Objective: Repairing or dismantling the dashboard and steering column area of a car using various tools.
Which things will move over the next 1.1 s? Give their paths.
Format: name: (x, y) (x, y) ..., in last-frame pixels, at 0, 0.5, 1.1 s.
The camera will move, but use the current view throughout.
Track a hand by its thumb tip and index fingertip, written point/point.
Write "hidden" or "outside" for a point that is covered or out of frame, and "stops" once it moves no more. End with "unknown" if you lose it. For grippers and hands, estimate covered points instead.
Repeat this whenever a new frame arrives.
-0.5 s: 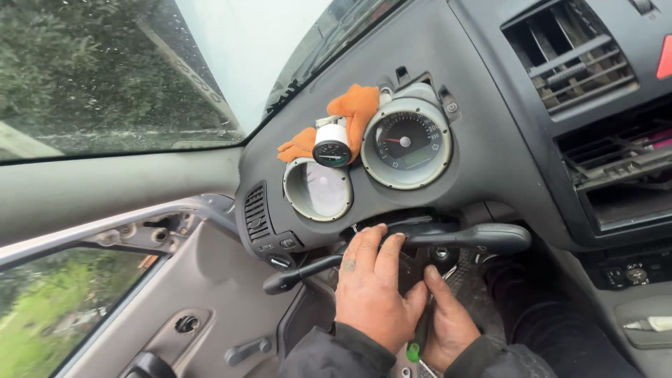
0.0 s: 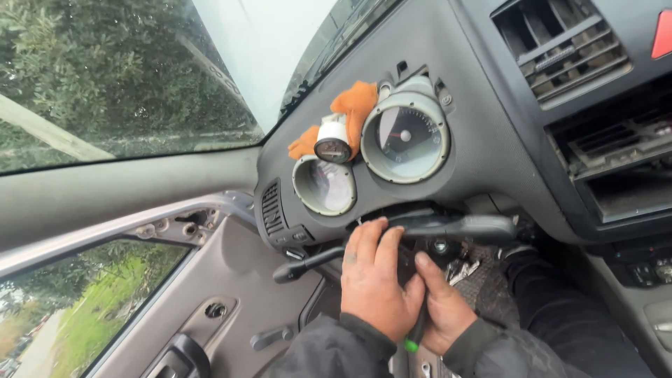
green and black screwdriver: (417, 330) (424, 330) (435, 332)
left hand: (416, 274)/(394, 227) (421, 290)/(384, 217) (420, 289)/(389, 220)
right hand: (420, 255)/(383, 252) (428, 263)/(413, 299) (430, 271)/(417, 285)

